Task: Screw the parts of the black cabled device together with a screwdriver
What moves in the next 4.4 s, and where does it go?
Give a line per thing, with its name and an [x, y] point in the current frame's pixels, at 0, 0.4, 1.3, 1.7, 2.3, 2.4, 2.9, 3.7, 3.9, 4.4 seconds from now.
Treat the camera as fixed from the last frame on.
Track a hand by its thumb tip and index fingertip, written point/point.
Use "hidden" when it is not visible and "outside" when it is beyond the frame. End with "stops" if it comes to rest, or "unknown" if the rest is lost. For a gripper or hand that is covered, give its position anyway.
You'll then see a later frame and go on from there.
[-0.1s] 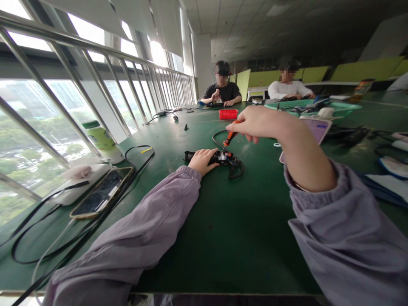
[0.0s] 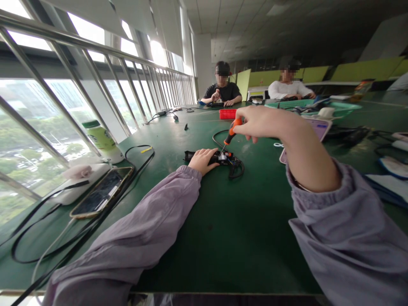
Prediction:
right hand: [231, 131]/[235, 132] [230, 132]/[236, 134] [229, 131]/[237, 136] [230, 133]/[238, 139] [227, 129]/[238, 137] [228, 131]/[235, 135] [230, 132]/[234, 130] [225, 129]/[229, 126] [229, 130]/[228, 122] [227, 127]/[226, 116]

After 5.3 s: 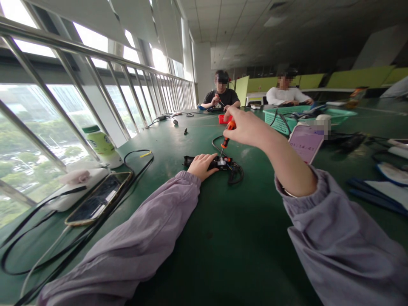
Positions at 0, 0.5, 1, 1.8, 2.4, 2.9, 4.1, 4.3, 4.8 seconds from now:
orange-handled screwdriver: [227, 138] [228, 141] [226, 140] [225, 139] [224, 138] [225, 142] [223, 141] [227, 144] [236, 175]
right hand: [225, 133]/[225, 124] [223, 134]/[226, 131] [222, 132]/[227, 133] [221, 133]/[223, 132] [223, 135]/[222, 127] [222, 135]/[224, 134] [220, 135]/[221, 130] [223, 139]/[225, 133] [234, 181]/[233, 177]

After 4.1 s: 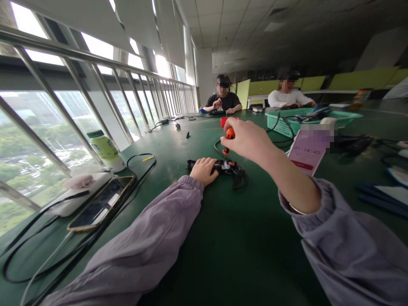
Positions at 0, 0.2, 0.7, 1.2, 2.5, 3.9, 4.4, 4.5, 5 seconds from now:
orange-handled screwdriver: [228, 145] [231, 148] [241, 181] [256, 187] [255, 180] [257, 165] [257, 168] stops
right hand: [224, 140]/[225, 135] [227, 144]/[229, 138] [239, 187]/[238, 183] [254, 192]/[251, 192] [258, 184]/[254, 185] [265, 163]/[262, 160] [264, 166]/[261, 161] [264, 166]/[261, 163] [260, 171]/[258, 169]

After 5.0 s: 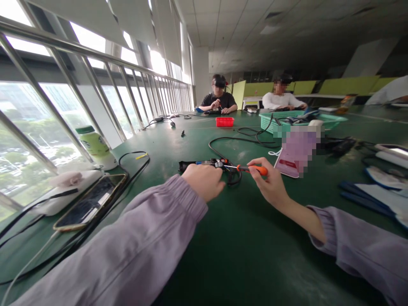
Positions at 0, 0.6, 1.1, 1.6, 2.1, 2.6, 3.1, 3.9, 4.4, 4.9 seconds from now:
orange-handled screwdriver: [247, 169] [248, 171] [250, 170] [251, 172] [251, 173] [251, 178] stops
left hand: [223, 181]/[217, 183] [209, 169]/[208, 157] [208, 172]/[209, 164] stops
right hand: [250, 169]/[249, 168] [250, 171]/[250, 164] [252, 170]/[254, 163] [252, 175]/[255, 164] [252, 177]/[256, 162] [248, 179]/[250, 170] [248, 178]/[251, 171] [247, 179]/[251, 169] [248, 178]/[250, 170] [247, 179]/[247, 177]

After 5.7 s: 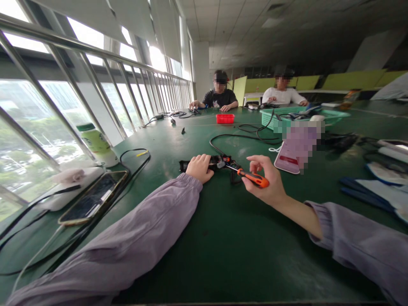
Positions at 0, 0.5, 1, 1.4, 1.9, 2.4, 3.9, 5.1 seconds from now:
orange-handled screwdriver: [248, 176] [243, 181] [227, 209] [226, 209] [225, 210] [229, 196] [242, 167] [240, 171]
black cabled device: [208, 164] [209, 164] [205, 165] [154, 165] [126, 164] [125, 153] [213, 162] [213, 162]
left hand: [209, 170]/[211, 161] [209, 170]/[210, 162] [205, 171]/[207, 162] [163, 168]/[156, 168] [130, 165]/[126, 159] [134, 153]/[125, 144] [195, 167]/[202, 165] [164, 164]/[169, 165]
right hand: [244, 178]/[247, 162] [240, 185]/[237, 180] [226, 227]/[221, 217] [225, 229]/[220, 217] [226, 229]/[220, 217] [226, 209]/[222, 202] [238, 177]/[235, 167] [239, 181]/[233, 170]

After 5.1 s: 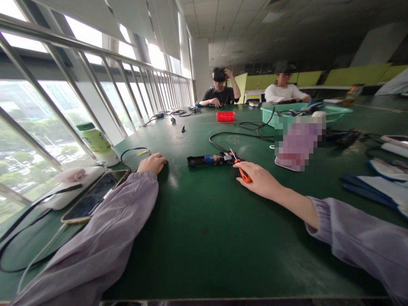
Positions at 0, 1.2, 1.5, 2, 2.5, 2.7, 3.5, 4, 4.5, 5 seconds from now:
orange-handled screwdriver: [240, 168] [238, 169] [238, 170] [237, 170] [245, 161] stops
left hand: [164, 163]/[168, 163] [221, 156]/[223, 157] [225, 157]/[226, 158] [224, 157]/[223, 158] [223, 156]/[226, 155] [234, 157]/[236, 157] [232, 159]/[235, 160] [231, 160]/[234, 159] [231, 161]/[235, 161] [230, 164]/[233, 153]
right hand: [239, 179]/[233, 168] [237, 180]/[231, 169] [237, 180]/[232, 170] [237, 181]/[232, 171] [241, 171]/[241, 157] stops

